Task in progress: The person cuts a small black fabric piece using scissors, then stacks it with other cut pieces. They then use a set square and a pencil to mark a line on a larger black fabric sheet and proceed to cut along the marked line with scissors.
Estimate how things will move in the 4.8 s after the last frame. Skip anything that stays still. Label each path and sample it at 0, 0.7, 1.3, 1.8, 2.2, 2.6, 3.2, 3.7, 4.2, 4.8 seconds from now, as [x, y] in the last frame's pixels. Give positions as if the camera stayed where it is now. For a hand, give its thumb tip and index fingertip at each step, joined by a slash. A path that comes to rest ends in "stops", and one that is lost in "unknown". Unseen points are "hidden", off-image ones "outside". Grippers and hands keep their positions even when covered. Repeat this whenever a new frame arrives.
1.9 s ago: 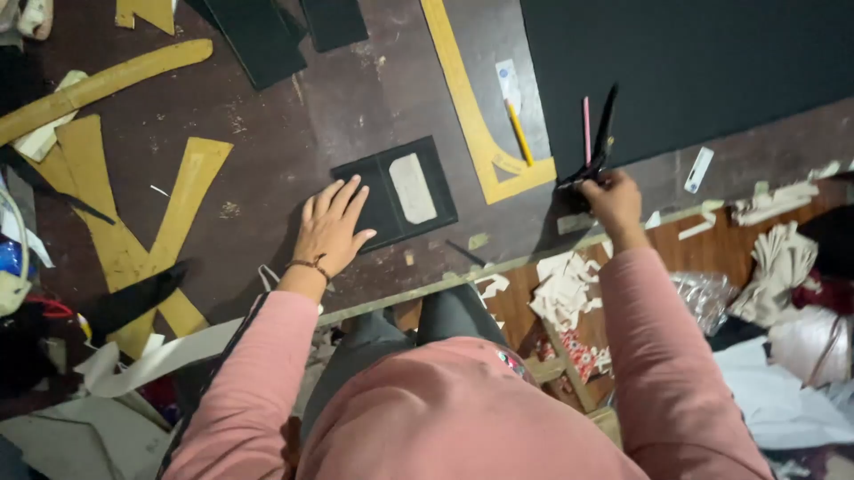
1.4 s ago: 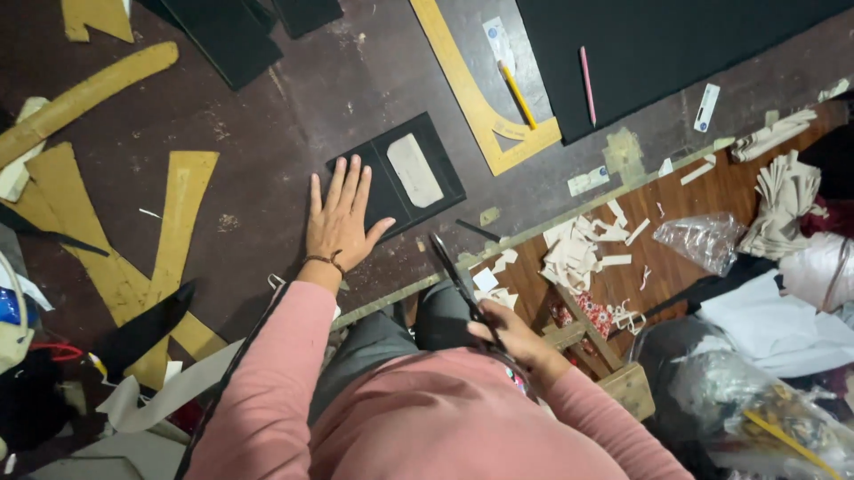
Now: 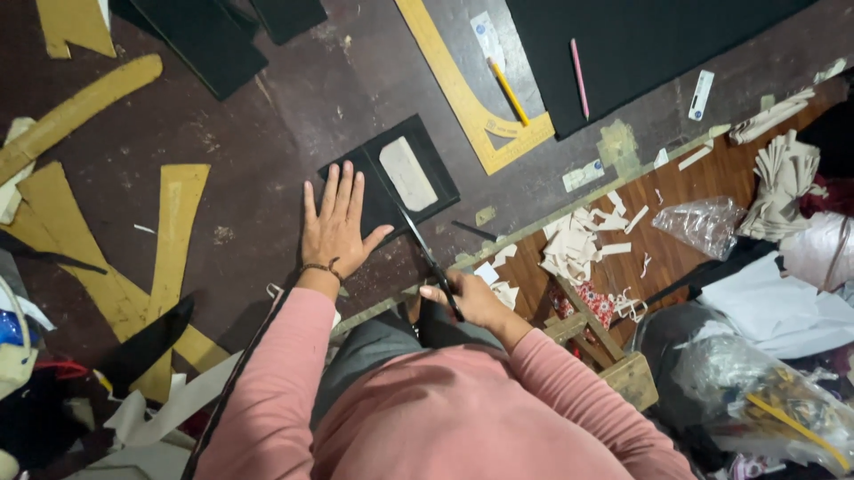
black-handled tailor scissors: [434, 265] [420, 242] [411, 227] [410, 218] [430, 238] [411, 215] [405, 205] stops
small black fabric rectangle: [350, 195] [350, 195] [350, 195] [350, 195] [351, 253] [349, 256] [347, 259] [347, 256] [348, 255] [358, 250]
left hand: [392, 228]/[361, 174] [391, 228]/[361, 174] [391, 228]/[362, 174] [391, 229]/[362, 176] [327, 271]/[313, 259] [314, 264]/[303, 262] [312, 268]/[303, 263] [313, 266]/[301, 259] [316, 264]/[303, 260] [349, 266]/[362, 247]
right hand: [417, 293]/[444, 304] [403, 267]/[431, 280] [397, 251]/[424, 265] [393, 242]/[419, 254] [429, 272]/[455, 268] [395, 255]/[416, 248] [388, 254]/[414, 244] [394, 248]/[413, 240] stops

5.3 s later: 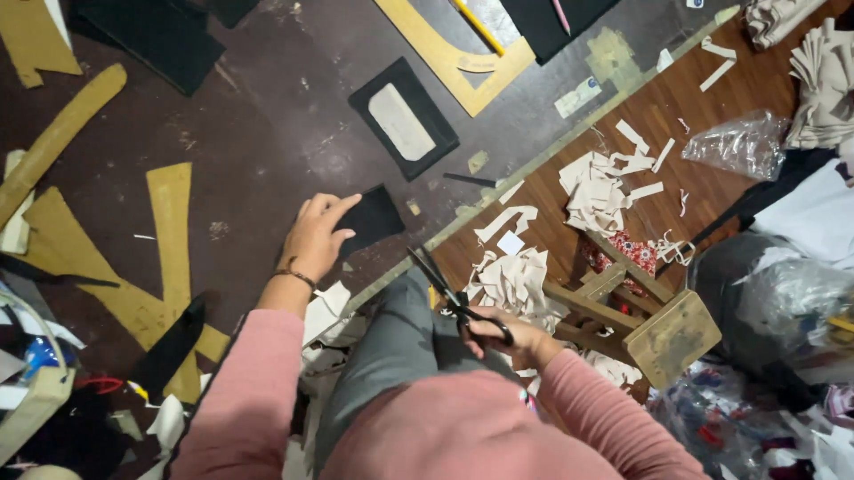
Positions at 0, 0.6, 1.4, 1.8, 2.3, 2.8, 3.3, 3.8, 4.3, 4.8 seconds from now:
black-handled tailor scissors: [450, 296] [438, 278] [411, 275] [425, 279] [443, 295] [428, 273] [415, 257] [412, 246] [462, 229] [454, 255]
left hand: [352, 234]/[357, 201] [354, 235]/[360, 200] [355, 233]/[362, 199] [357, 234]/[363, 199] [357, 233]/[361, 200] [357, 234]/[363, 200] [357, 232]/[361, 198] [357, 233]/[361, 199] [360, 235]/[381, 225] [351, 258]/[365, 240]
right hand: [468, 324]/[464, 336] [453, 301]/[443, 309] [406, 309]/[414, 308] [430, 302]/[423, 312] [451, 321]/[442, 332] [443, 292]/[427, 312] [435, 277]/[418, 301] [420, 263]/[416, 285] [465, 256]/[465, 274] [472, 286]/[477, 301]

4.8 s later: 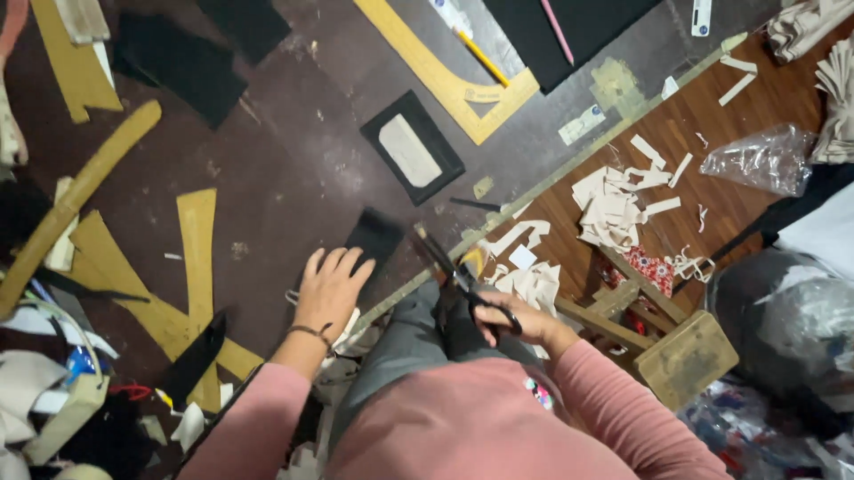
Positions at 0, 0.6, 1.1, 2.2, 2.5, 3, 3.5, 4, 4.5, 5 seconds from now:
black-handled tailor scissors: [456, 279] [449, 286] [464, 291] [429, 270] [419, 259] [432, 248] [468, 242] [495, 195] [511, 221] [484, 213]
small black fabric rectangle: [368, 245] [365, 246] [368, 244] [364, 247] [369, 246] [370, 243] [381, 237] [253, 74] stops
left hand: [358, 280]/[372, 263] [389, 263]/[371, 228] [389, 262]/[372, 227] [389, 262]/[372, 226] [389, 263]/[378, 228] [389, 265]/[378, 227] [378, 238]/[364, 231] [338, 100]/[332, 84] [424, 177]/[403, 131] [430, 185]/[404, 136]
right hand: [473, 309]/[478, 323] [463, 304]/[461, 316] [480, 310]/[477, 321] [441, 292]/[450, 303] [430, 273]/[436, 292] [433, 262]/[443, 280] [470, 273]/[480, 289] [493, 228]/[508, 239] [504, 252]/[523, 259] [471, 241]/[494, 246]

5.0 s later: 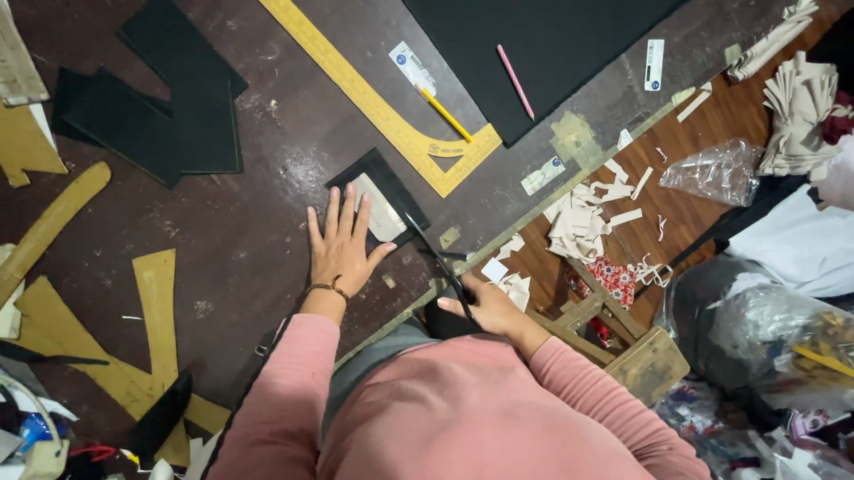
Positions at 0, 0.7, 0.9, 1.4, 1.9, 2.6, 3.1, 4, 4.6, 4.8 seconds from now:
black-handled tailor scissors: [447, 271] [441, 262] [439, 255] [430, 244] [421, 235] [402, 205] [455, 217] [455, 180] stops
white paper pattern template: [376, 208] [376, 208] [376, 208] [376, 208] [376, 208] [376, 208] [325, 202] [202, 227] stops
left hand: [394, 245]/[367, 196] [395, 245]/[367, 196] [395, 245]/[368, 196] [394, 245]/[367, 196] [393, 248]/[366, 197] [391, 248]/[365, 197] [322, 212]/[323, 204] [388, 239]/[386, 239] [386, 240]/[385, 239] [391, 247]/[390, 247]
right hand: [434, 302]/[458, 301] [421, 292]/[451, 295] [424, 289]/[453, 292] [418, 276]/[448, 280] [408, 262]/[441, 269] [391, 236]/[423, 245] [445, 251]/[471, 256] [424, 253]/[415, 243] stops

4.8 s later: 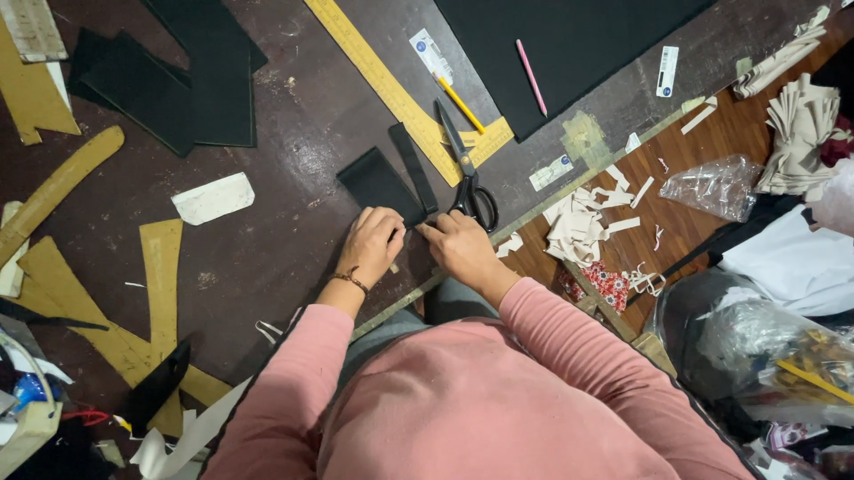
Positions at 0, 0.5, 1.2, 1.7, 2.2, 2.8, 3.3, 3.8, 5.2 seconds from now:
black-handled tailor scissors: [468, 169] [468, 169] [468, 169] [468, 169] [465, 172] [412, 245] [419, 244] [449, 271] [399, 233]
small black fabric rectangle: [382, 189] [387, 198] [387, 199] [348, 230] [341, 228] [342, 226] [340, 227] [357, 219] [347, 220]
left hand: [400, 232]/[398, 232] [362, 186]/[362, 187] [362, 173]/[357, 165] [353, 191]/[360, 181] [294, 257]/[287, 258] [320, 254]/[313, 258] [321, 258]/[303, 258] [358, 232]/[352, 210] [361, 236]/[357, 198]
right hand: [429, 241]/[420, 228] [423, 234]/[417, 226] [423, 234]/[419, 226] [400, 264]/[400, 255] [464, 223]/[482, 208] [425, 279]/[441, 262] [426, 279]/[441, 267] [463, 285]/[465, 299] [416, 248]/[417, 266]

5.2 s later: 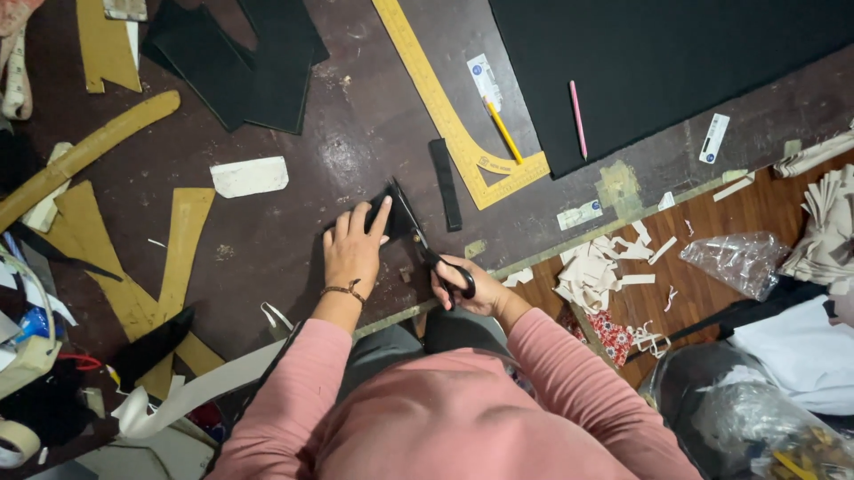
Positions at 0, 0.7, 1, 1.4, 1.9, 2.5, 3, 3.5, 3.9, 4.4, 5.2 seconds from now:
black-handled tailor scissors: [423, 244] [488, 263] [466, 281] [446, 337] [428, 327] [421, 310] [412, 291] [505, 196] [492, 191] stops
small black fabric rectangle: [374, 221] [376, 235] [364, 238] [368, 257] [374, 248] [373, 256] [371, 250] [366, 260] [365, 247] [363, 251] [355, 267]
left hand: [384, 239]/[387, 202] [401, 203]/[400, 195] [328, 233]/[316, 233] [382, 272]/[386, 242] [399, 271]/[392, 228] [396, 270]/[393, 232] [395, 269]/[392, 230] [375, 263]/[369, 229] [346, 252]/[333, 247] [337, 268]/[340, 254] [342, 266]/[339, 260]
right hand: [436, 262]/[433, 280] [481, 286]/[485, 299] [466, 307]/[471, 319] [453, 357]/[452, 368] [415, 357]/[424, 358] [428, 323]/[403, 339] [418, 309]/[404, 323] [492, 239]/[515, 226] [367, 273]/[364, 260] [346, 275]/[351, 258] [351, 270]/[364, 264]

